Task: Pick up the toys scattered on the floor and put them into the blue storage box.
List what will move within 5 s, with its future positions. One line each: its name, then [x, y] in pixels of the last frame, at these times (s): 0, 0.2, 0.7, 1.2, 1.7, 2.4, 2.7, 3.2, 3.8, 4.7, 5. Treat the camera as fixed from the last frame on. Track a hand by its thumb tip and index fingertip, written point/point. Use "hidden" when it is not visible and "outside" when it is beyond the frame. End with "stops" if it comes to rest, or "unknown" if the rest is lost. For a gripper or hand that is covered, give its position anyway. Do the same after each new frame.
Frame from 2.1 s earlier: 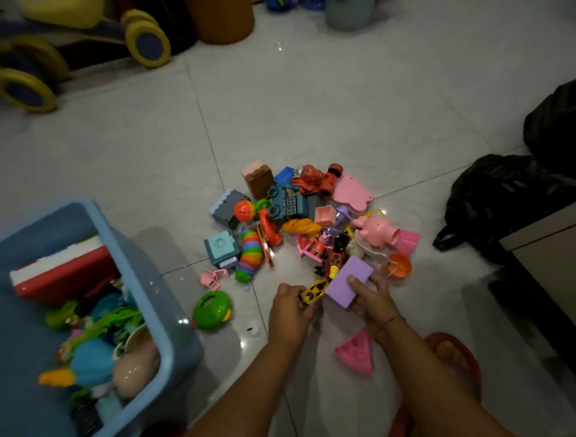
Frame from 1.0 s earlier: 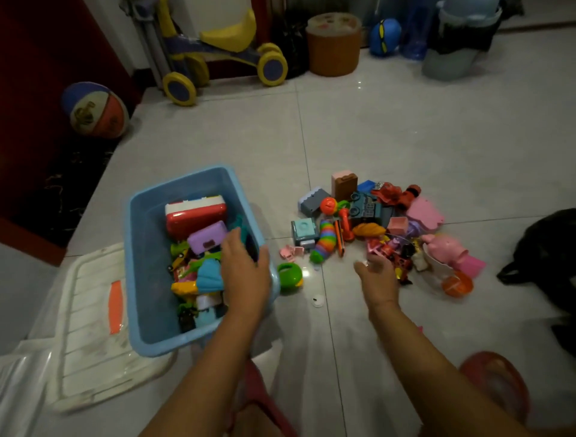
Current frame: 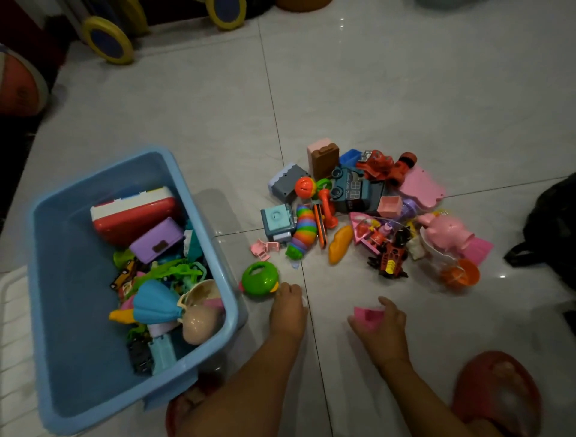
pink wedge-shaped toy: [368, 318] [363, 298] [346, 267] [155, 256] [98, 255] stops
green ring-handled rattle: [260, 279] [260, 279] [260, 279] [260, 279] [260, 279] [296, 266] [179, 227] [106, 284] stops
rainbow slug toy: [303, 232] [303, 232] [303, 232] [303, 232] [303, 232] [313, 235] [285, 214] [227, 240] [160, 270] stops
light blue toy appliance: [278, 222] [278, 222] [278, 222] [278, 222] [278, 222] [278, 222] [278, 222] [278, 222] [280, 216] [191, 195] [101, 223]
orange toy mobile phone: [320, 225] [320, 225] [320, 225] [320, 225] [320, 225] [320, 225] [320, 225] [320, 225] [330, 225] [267, 195] [164, 232]
left hand: [303, 305]/[299, 290] [302, 309]/[295, 298] [299, 316]/[302, 316] [92, 265]/[68, 246] [290, 285]/[275, 254] [302, 271]/[287, 251] [184, 227]/[147, 213] [133, 226]/[78, 226] [297, 209]/[258, 200] [208, 187]/[130, 175] [93, 201]/[18, 213]
right hand: [349, 317]/[377, 295] [342, 296]/[371, 275] [316, 271]/[348, 242] [152, 252]/[183, 185] [293, 262]/[292, 227] [304, 243]/[309, 227] [285, 187]/[278, 187] [225, 213]/[245, 193] [323, 235]/[339, 214] [263, 199]/[262, 191] [159, 220]/[167, 201]

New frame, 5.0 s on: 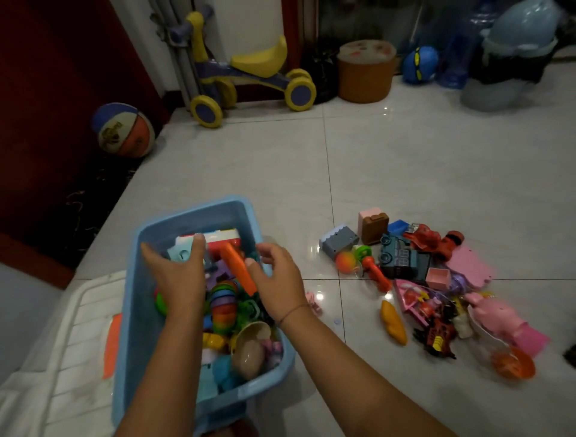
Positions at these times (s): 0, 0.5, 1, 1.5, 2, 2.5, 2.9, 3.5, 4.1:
light blue toy appliance: [186, 251] [194, 277] stops
orange toy mobile phone: [238, 268] [249, 286] stops
red-orange toy handset: [376, 274] [376, 274] [378, 271] [351, 246] [146, 316] [183, 373] stops
yellow-orange toy bread: [393, 323] [393, 323] [392, 307] [391, 278] [214, 329] [202, 369] stops
pig figurine on pink base: [423, 306] [423, 306] [423, 306] [423, 306] [423, 306] [421, 306] [420, 306] [405, 325] [253, 268]
red and black toy train: [437, 338] [437, 338] [437, 338] [437, 338] [437, 338] [437, 338] [437, 334] [436, 354] [316, 291]
left hand: [203, 235]/[149, 235] [376, 247]/[350, 233] [385, 263]/[381, 270] [354, 241]/[350, 242] [155, 320]/[157, 323] [331, 265]/[313, 244] [427, 315]/[416, 282] [409, 341]/[411, 330] [245, 284]/[246, 278]
right hand: [249, 257]/[255, 244] [383, 311]/[399, 298] [381, 320]/[388, 300] [373, 282]/[391, 261] [195, 344]/[208, 300] [379, 307]/[402, 282] [419, 340]/[453, 317] [427, 357]/[446, 338] [310, 307]/[329, 276]

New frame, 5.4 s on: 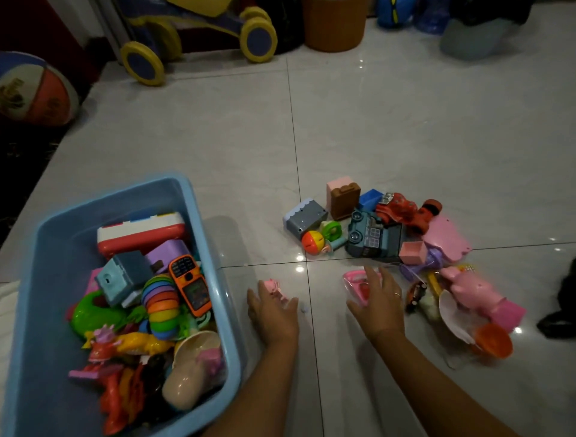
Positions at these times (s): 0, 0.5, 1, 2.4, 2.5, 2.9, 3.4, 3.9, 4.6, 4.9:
small pink toy chair: [274, 289] [285, 291] [294, 277] [108, 349] [108, 349] [108, 349] [108, 349] hidden hidden hidden
pink toy cake slice: [357, 284] [353, 290] [346, 287] [134, 349] stops
tiny pale blue piece: [303, 308] [303, 308] hidden hidden hidden [297, 318] [303, 321] hidden hidden hidden
orange ball rattle with green handle: [316, 241] [316, 241] [316, 241] [314, 243] [312, 245] [318, 273] [362, 292] [203, 307] [159, 339] [159, 339]
left hand: [296, 297]/[261, 280] [289, 298]/[282, 283] [299, 276]/[299, 264] [308, 294]/[294, 281] [310, 299]/[294, 285] [308, 316]/[299, 310] [315, 318]/[315, 316] [117, 317]/[121, 309] [313, 249]/[302, 235] [331, 248]/[326, 229]
right hand: [348, 300]/[367, 265] [346, 302]/[362, 271] [331, 298]/[354, 265] [305, 255]/[316, 220] [303, 254]/[312, 221] [309, 283]/[317, 256] [342, 303]/[366, 276] [156, 360]/[181, 295] [349, 294]/[366, 267] [360, 283]/[376, 265]

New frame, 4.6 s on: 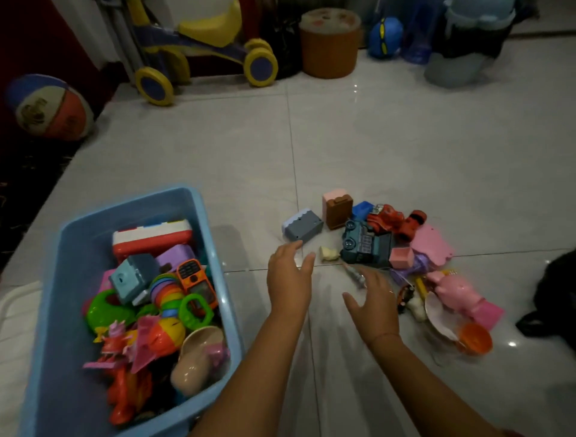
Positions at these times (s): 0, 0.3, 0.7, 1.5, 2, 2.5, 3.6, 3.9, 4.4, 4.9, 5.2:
small cream toy figure: [329, 254] [329, 254] [332, 264] [156, 269] [132, 316] stops
blue and pink cone-shaped toy: [356, 275] [356, 275] [358, 271] [207, 289] [205, 290] stops
gray toy box with scalloped edge: [302, 226] [302, 226] [302, 226] [302, 226] [302, 226] [306, 224] [298, 219] [199, 222] [84, 300] [92, 295] [92, 295]
teal toy truck: [360, 242] [360, 242] [360, 242] [360, 242] [360, 242] [356, 241] [337, 252] [281, 242] [150, 253] [173, 248] [173, 248]
left hand: [311, 249]/[300, 238] [327, 253]/[322, 236] [334, 264]/[329, 263] [160, 276]/[149, 264] [202, 262]/[159, 249] [311, 230]/[286, 205] [306, 234]/[282, 212] [216, 245]/[171, 226] [112, 315]/[60, 328] [154, 258]/[100, 245] [297, 228]/[265, 198]
right hand: [343, 292]/[358, 269] [353, 286]/[368, 269] [351, 291]/[357, 281] [200, 302]/[211, 281] [240, 298]/[266, 264] [340, 251]/[373, 222] [317, 268]/[348, 241] [254, 277]/[290, 236] [115, 293]/[150, 235] [238, 262]/[265, 231] [342, 265]/[371, 239]

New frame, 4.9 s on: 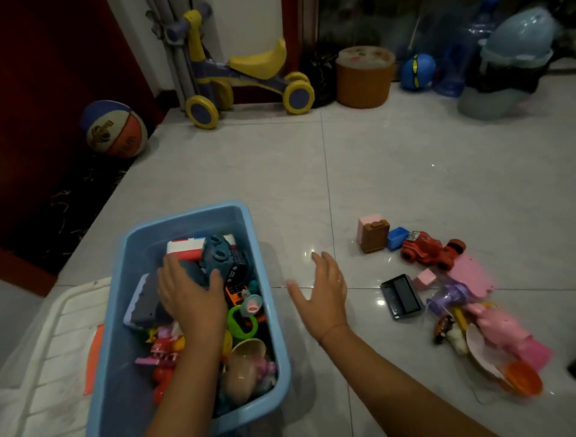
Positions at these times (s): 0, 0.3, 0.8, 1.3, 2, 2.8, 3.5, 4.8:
dark gray toy truck bed: [401, 296] [401, 296] [415, 292] [413, 294] [363, 272] outside [135, 361] [156, 394]
purple and clear plastic toy: [448, 298] [448, 298] [446, 299] [429, 301] [392, 269] [55, 188] [218, 356] [259, 349]
white translucent toy bowl: [486, 351] [486, 351] [486, 351] [486, 351] [432, 376] outside [149, 420] [149, 420]
left hand: [213, 269]/[169, 253] [344, 249]/[315, 219] [423, 314]/[408, 262] [419, 317]/[415, 277] [386, 294]/[351, 237] [110, 287]/[5, 162] [172, 390]/[143, 310] [356, 317]/[333, 269]
right hand: [289, 278]/[312, 250] [383, 289]/[411, 266] [428, 303]/[454, 275] [421, 306]/[436, 281] [378, 285]/[396, 246] [33, 241]/[49, 120] [200, 378]/[200, 311] [393, 336]/[414, 304]

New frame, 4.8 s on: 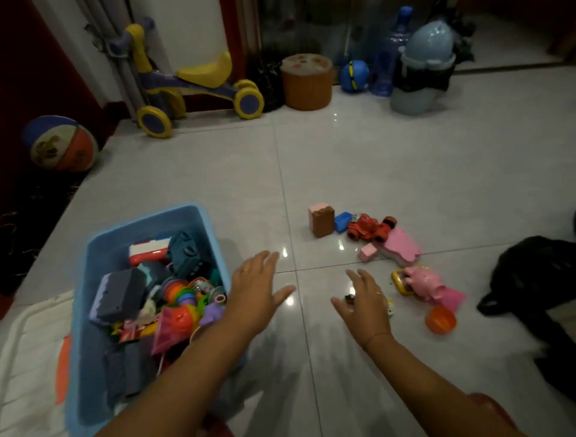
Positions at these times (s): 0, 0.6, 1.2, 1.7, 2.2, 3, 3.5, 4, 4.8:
small orange and black toy car: [351, 299] [351, 299] [358, 302] [172, 258] hidden hidden hidden hidden hidden
white and yellow animal figurine: [388, 305] [388, 305] [375, 311] [231, 277] [150, 304] stops
small pink toy cube: [367, 252] [367, 252] [367, 252] [367, 252] [367, 252] [367, 252] [373, 255] [354, 271] [118, 257]
orange toy cup: [440, 319] [440, 319] [440, 319] [440, 319] [440, 319] [442, 314] [437, 311] [439, 321] [195, 287]
bright pink toy cup: [452, 299] [452, 299] [452, 299] [452, 299] [452, 299] [452, 299] [453, 291] [442, 302] [174, 281]
left hand: [296, 280]/[277, 246] [362, 308]/[356, 281] [362, 303]/[353, 303] [178, 252]/[178, 258] [206, 263]/[181, 251] [393, 271]/[385, 245] [371, 264]/[379, 248] [357, 277]/[356, 263] [130, 259]/[103, 260]
right hand: [333, 296]/[349, 269] [378, 321]/[390, 290] [370, 315]/[376, 301] [225, 286]/[229, 256] [284, 277]/[297, 246] [418, 312]/[456, 298] [423, 305]/[446, 293] [429, 308]/[433, 318] [179, 287]/[184, 253]

